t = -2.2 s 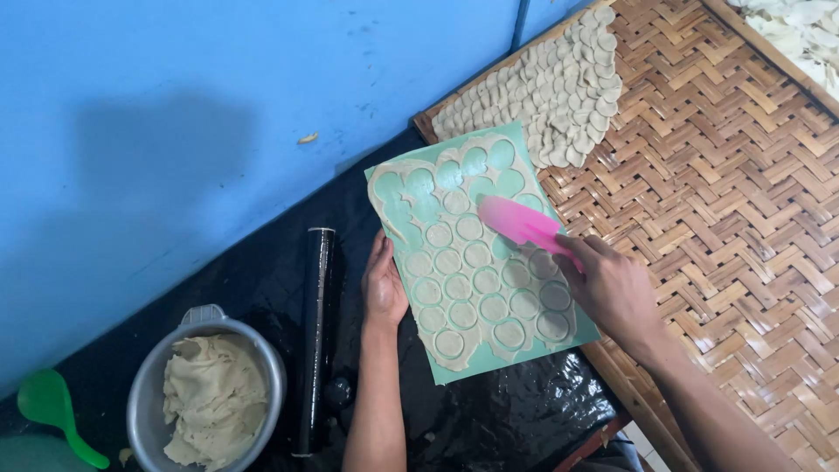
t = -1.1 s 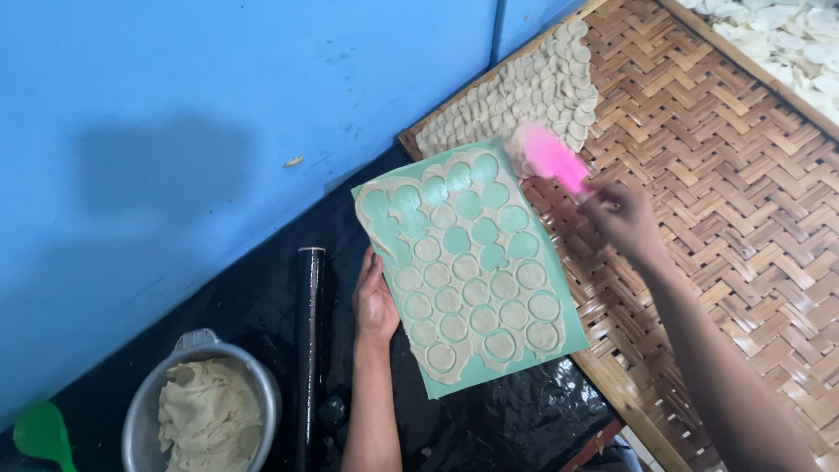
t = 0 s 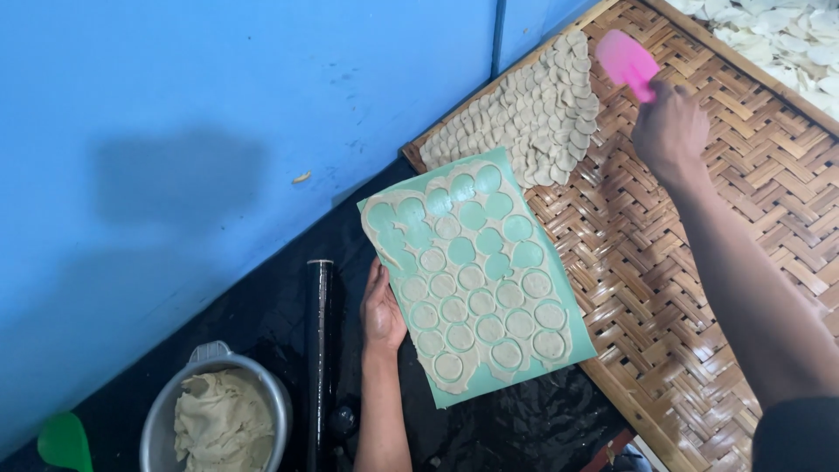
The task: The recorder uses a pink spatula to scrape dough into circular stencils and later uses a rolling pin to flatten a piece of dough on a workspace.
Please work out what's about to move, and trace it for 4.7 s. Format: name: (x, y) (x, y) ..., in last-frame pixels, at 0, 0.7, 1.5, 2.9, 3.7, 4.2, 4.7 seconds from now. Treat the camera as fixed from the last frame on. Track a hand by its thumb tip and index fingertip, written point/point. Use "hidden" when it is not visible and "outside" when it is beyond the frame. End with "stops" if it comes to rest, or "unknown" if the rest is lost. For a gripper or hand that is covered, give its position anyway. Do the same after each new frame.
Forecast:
pink spatula: (629, 66) (498, 236) (487, 238) (626, 42) (499, 262) (479, 269) (479, 271)
round dough piece: (447, 227) (447, 227) (447, 227) (587, 33) hidden hidden hidden
right hand: (649, 107)/(655, 86) (531, 270)/(535, 254) (523, 270)/(522, 254) (634, 75)/(647, 60) (539, 302)/(536, 281) (517, 305)/(514, 282) (517, 303)/(516, 284)

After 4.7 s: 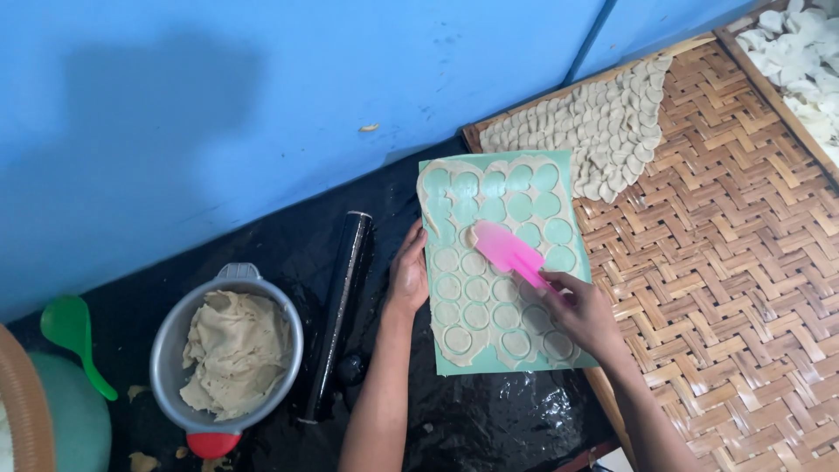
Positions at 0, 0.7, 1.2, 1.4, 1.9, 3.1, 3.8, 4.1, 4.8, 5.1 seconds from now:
pink spatula: (511, 253) (683, 140) (707, 84) (714, 94) (729, 94) (552, 266) (542, 274) (562, 251) (709, 92) (715, 95)
round dough piece: (473, 237) (665, 111) (685, 57) (686, 67) hidden hidden hidden hidden hidden hidden
round dough piece: (502, 262) (502, 262) (502, 262) (502, 262) (502, 262) (502, 262) (503, 259) (528, 228) (688, 61) (685, 68)
right hand: (541, 292)/(543, 275) (686, 183)/(692, 175) (705, 117)/(715, 114) (713, 127)/(722, 120) (726, 148)/(737, 123) (589, 307)/(588, 284) (581, 313)/(580, 293) (600, 294)/(592, 276) (708, 128)/(711, 126) (723, 136)/(732, 117)

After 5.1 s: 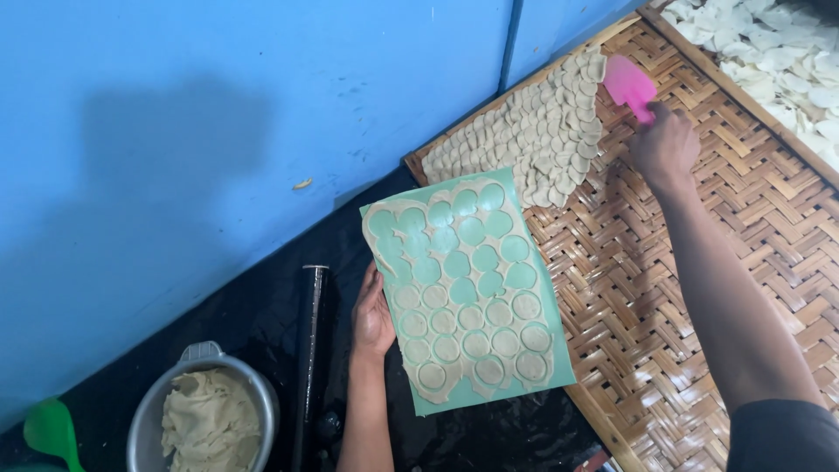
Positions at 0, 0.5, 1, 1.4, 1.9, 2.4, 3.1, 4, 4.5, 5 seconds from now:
pink spatula: (631, 87) (567, 206) (467, 285) (462, 291) (464, 294) (463, 288) (626, 112) (526, 192) (443, 286) (453, 284)
green sheet with cut dough: (465, 291) (461, 279) (447, 276) (444, 278) (447, 277) (447, 278) (459, 283) (460, 276) (449, 274) (450, 271)
round dough piece: (435, 296) (435, 296) (435, 296) (435, 296) (435, 296) (422, 279) (599, 86) hidden hidden hidden
left hand: (377, 274)/(386, 251) (372, 270)/(379, 250) (361, 273)/(368, 249) (358, 275)/(365, 249) (361, 274)/(367, 248) (362, 274)/(369, 249) (371, 272)/(376, 249) (370, 269)/(375, 244) (363, 270)/(370, 245) (363, 269)/(370, 244)
right hand: (647, 123)/(651, 104) (596, 256)/(600, 239) (506, 323)/(500, 297) (500, 325)/(496, 302) (503, 326)/(502, 304) (506, 324)/(499, 305) (629, 148)/(640, 138) (559, 238)/(558, 217) (483, 320)/(477, 294) (497, 316)/(492, 294)

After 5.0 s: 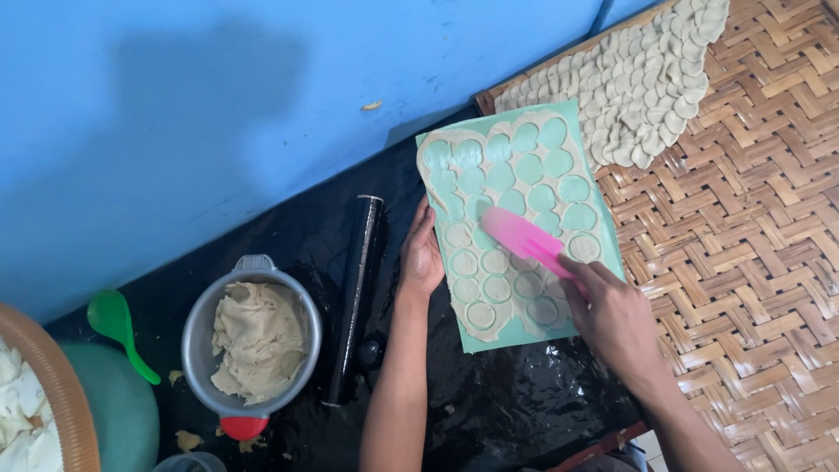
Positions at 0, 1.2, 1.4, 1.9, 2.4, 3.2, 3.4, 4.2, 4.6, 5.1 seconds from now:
pink spatula: (524, 240) (563, 204) (685, 138) (772, 68) (775, 89) (645, 259) (645, 261) (633, 266) (632, 264) (626, 261)
round dough piece: (459, 235) (526, 174) (654, 104) (740, 31) hidden hidden hidden hidden hidden hidden
right hand: (567, 281)/(565, 257) (597, 262)/(588, 241) (695, 197)/(697, 179) (770, 113)/(783, 104) (783, 146)/(796, 128) (676, 313)/(682, 288) (678, 313)/(683, 292) (669, 310)/(670, 291) (667, 313)/(670, 294) (664, 309)/(660, 295)

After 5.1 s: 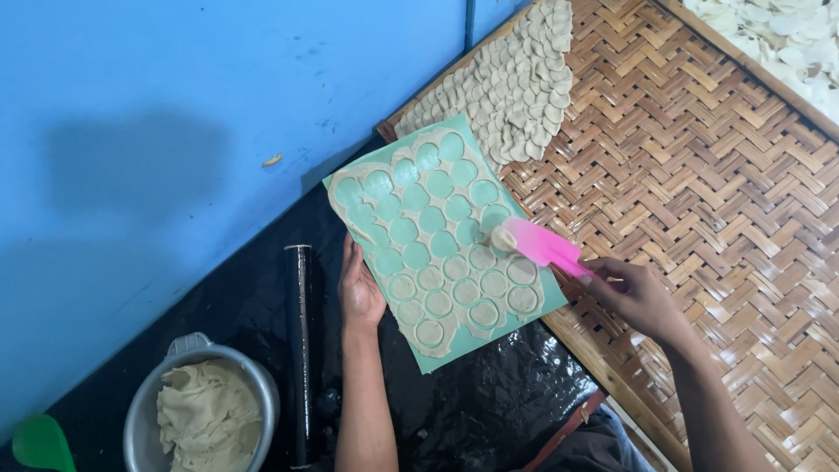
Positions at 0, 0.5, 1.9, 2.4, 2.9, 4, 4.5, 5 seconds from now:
pink spatula: (544, 246) (609, 90) (565, 215) (493, 311) (523, 282) (585, 220) (534, 215) (538, 221)
green sheet with cut dough: (443, 244) (448, 245) (455, 242) (435, 222) (467, 240) (505, 277) (455, 275) (456, 279)
round dough piece: (503, 239) (578, 66) hidden hidden hidden hidden hidden hidden
left hand: (355, 244)/(360, 219) (359, 245)/(364, 220) (366, 241)/(378, 221) (375, 277)/(367, 258) (442, 324)/(415, 288) (385, 265)/(417, 248) (344, 268)/(361, 250) (350, 281)/(361, 261)
right hand: (586, 281)/(581, 269) (620, 134)/(626, 119) (582, 270)/(588, 255) (492, 346)/(499, 347) (470, 329)/(467, 307) (596, 281)/(596, 286) (557, 256)/(562, 239) (570, 257)/(574, 238)

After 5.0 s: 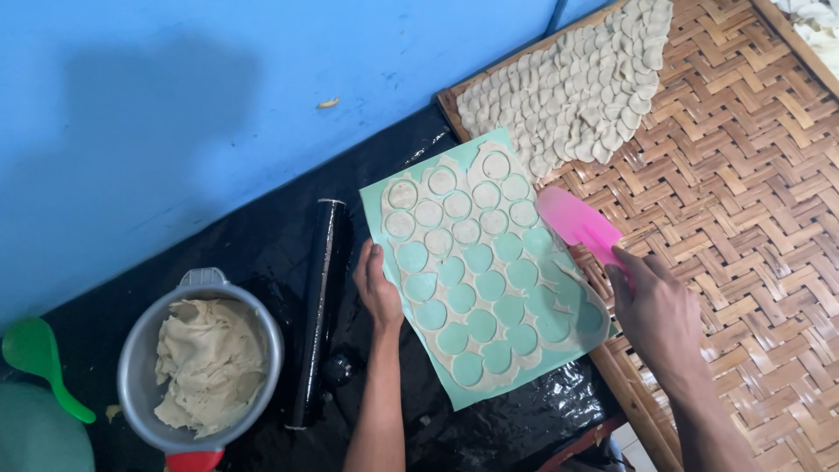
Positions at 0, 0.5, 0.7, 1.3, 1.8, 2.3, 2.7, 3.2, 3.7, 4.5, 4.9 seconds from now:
pink spatula: (581, 226) (578, 227) (574, 228) (555, 243) (559, 233) (557, 210) (563, 208) (552, 219) (519, 252) (511, 254) (521, 243)
green sheet with cut dough: (481, 267) (483, 271) (481, 275) (467, 294) stops
round dough piece: (523, 214) (523, 214) (523, 214) (504, 232) (513, 218) (517, 195) stops
round dough piece: (494, 222) (494, 222) (494, 222) (494, 222) (494, 222) (494, 222) (494, 222) (494, 222) (494, 222) (461, 252) (474, 243)
left hand: (374, 248)/(388, 229) (375, 248)/(388, 231) (373, 253)/(385, 235) (355, 279)/(367, 263) (350, 282)/(361, 265) stops
right hand: (608, 269)/(615, 251) (610, 267)/(615, 251) (608, 269)/(613, 254) (592, 284)/(594, 272) (594, 277)/(594, 268) (590, 246)/(594, 239) (593, 245)/(598, 235) (587, 264)/(589, 242) (556, 293)/(559, 272) (553, 292)/(554, 271) (567, 287)/(560, 270)

